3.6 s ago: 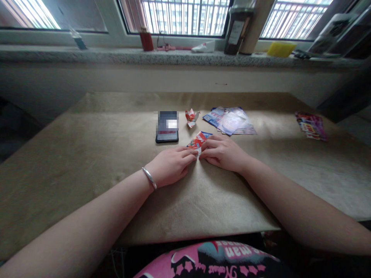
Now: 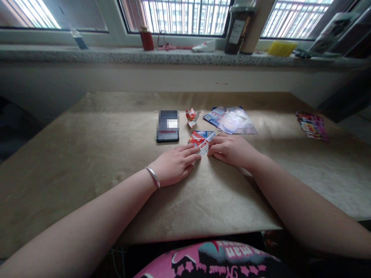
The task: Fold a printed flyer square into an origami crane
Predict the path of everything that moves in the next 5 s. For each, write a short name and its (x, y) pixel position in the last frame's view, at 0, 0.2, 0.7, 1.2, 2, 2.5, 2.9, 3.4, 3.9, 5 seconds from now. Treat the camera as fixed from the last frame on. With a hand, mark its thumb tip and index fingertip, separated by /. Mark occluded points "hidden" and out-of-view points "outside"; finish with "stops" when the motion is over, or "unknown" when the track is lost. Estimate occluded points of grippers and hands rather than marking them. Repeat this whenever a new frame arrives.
printed flyer square: (201, 142) (202, 142) (203, 143) (203, 143) (199, 144) (199, 145) (200, 144) (200, 149) (200, 149) (202, 155)
left hand: (194, 165)/(201, 158) (194, 165)/(201, 158) (193, 166)/(201, 158) (193, 166)/(201, 158) (185, 167)/(188, 166) (181, 168)/(178, 171) (186, 159)/(194, 150) (192, 167)/(198, 156) (191, 172)/(198, 155) (194, 164)/(200, 154)
right hand: (213, 152)/(209, 156) (217, 152)/(213, 155) (224, 149)/(220, 154) (226, 149)/(223, 152) (211, 153)/(203, 156) (214, 154)/(207, 156) (212, 151)/(211, 149) (212, 147)/(205, 140) (213, 143)/(208, 133) (210, 161)/(203, 148)

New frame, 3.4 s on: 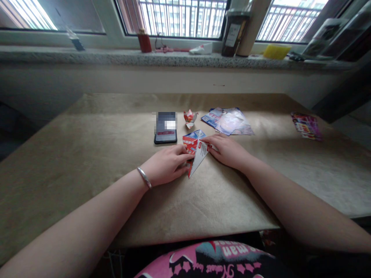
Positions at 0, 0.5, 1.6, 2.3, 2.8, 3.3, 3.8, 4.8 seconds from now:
printed flyer square: (197, 150) (197, 150) (199, 156) (201, 159) (200, 157) (199, 156) (201, 154) (194, 145)
left hand: (189, 168)/(195, 157) (188, 173)/(195, 156) (191, 164)/(196, 155) (189, 159)/(189, 142) (182, 151)/(188, 139) (180, 157)/(181, 157) (178, 157)/(178, 158) (181, 151)/(174, 151)
right hand: (209, 148)/(202, 141) (210, 144)/(205, 134) (207, 162)/(200, 149) (208, 167)/(197, 153) (210, 161)/(202, 148) (215, 157)/(210, 156) (226, 154)/(215, 156) (206, 149)/(212, 146)

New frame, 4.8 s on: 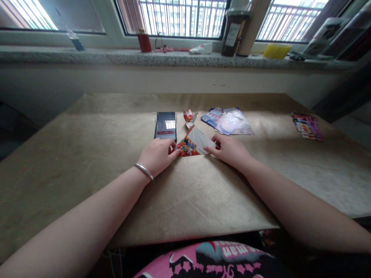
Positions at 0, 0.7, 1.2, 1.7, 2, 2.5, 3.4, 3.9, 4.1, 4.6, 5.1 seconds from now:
printed flyer square: (194, 144) (194, 146) (195, 145) (199, 152) (196, 153) (196, 149) (195, 146) stops
left hand: (181, 150)/(174, 151) (173, 152)/(176, 147) (176, 154)/(176, 151) (176, 150)/(179, 152) (176, 147)/(177, 150) (178, 152)/(181, 151) (183, 163)/(183, 164) (187, 167)/(185, 163) (190, 166)/(184, 162) (190, 154)/(182, 164) (187, 157)/(181, 158)
right hand: (206, 148)/(212, 146) (218, 149)/(211, 145) (217, 149)/(218, 147) (219, 157)/(219, 158) (218, 158)/(215, 158) (212, 162)/(206, 160) (215, 160)/(213, 165) (207, 160)/(205, 163) (207, 157)/(205, 160) (205, 156)/(203, 158) (205, 159)/(200, 158)

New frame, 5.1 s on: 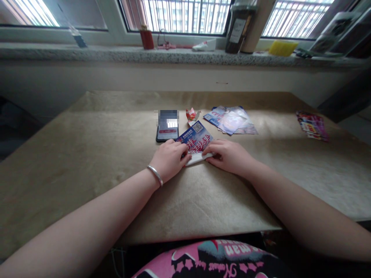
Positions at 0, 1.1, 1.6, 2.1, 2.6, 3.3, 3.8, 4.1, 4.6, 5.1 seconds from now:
left hand: (191, 156)/(184, 157) (187, 159)/(184, 157) (188, 160)/(186, 156) (188, 160)/(185, 155) (188, 160)/(185, 155) (190, 159)/(192, 155) (192, 160)/(192, 155) (192, 160)/(194, 154) stops
right hand: (209, 158)/(204, 157) (204, 156)/(200, 155) (207, 156)/(204, 156) (205, 155)/(203, 155) (205, 154)/(202, 155) (206, 154)/(203, 154) (215, 151)/(211, 153) (214, 152)/(210, 154) stops

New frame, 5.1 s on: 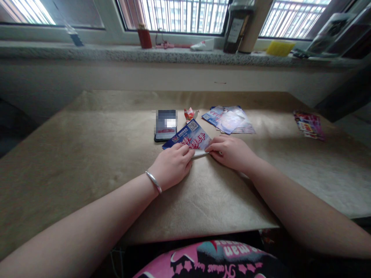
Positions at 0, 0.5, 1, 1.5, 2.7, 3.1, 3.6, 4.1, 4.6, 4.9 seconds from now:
right hand: (211, 152)/(207, 154) (208, 155)/(202, 158) (205, 157)/(201, 160) (205, 157)/(203, 160) (218, 154)/(216, 158) (222, 152)/(219, 156) (227, 151)/(222, 155) (228, 151)/(223, 155) (225, 148)/(221, 149) (212, 156)/(205, 159)

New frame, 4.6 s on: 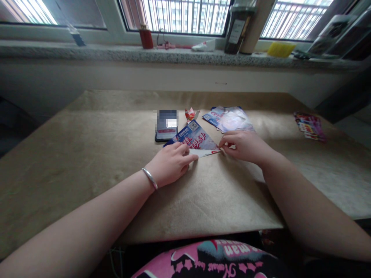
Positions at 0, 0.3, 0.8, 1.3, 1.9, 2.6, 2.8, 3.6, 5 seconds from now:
printed flyer square: (195, 140) (194, 139) (193, 138) (194, 139) (194, 141) (193, 142) (193, 142) (194, 143) (207, 151)
left hand: (189, 162)/(197, 159) (189, 162)/(197, 159) (191, 162)/(199, 158) (189, 161)/(194, 160) (180, 164)/(185, 165) (179, 166)/(178, 169) (178, 166)/(178, 169) (184, 163)/(187, 160) (190, 165)/(199, 167)
right hand: (225, 148)/(220, 149) (211, 156)/(205, 159) (207, 157)/(202, 160) (208, 158)/(202, 161) (209, 158)/(203, 162) (211, 158)/(204, 162) (211, 158)/(205, 161) (227, 151)/(218, 156) (219, 144)/(209, 130)

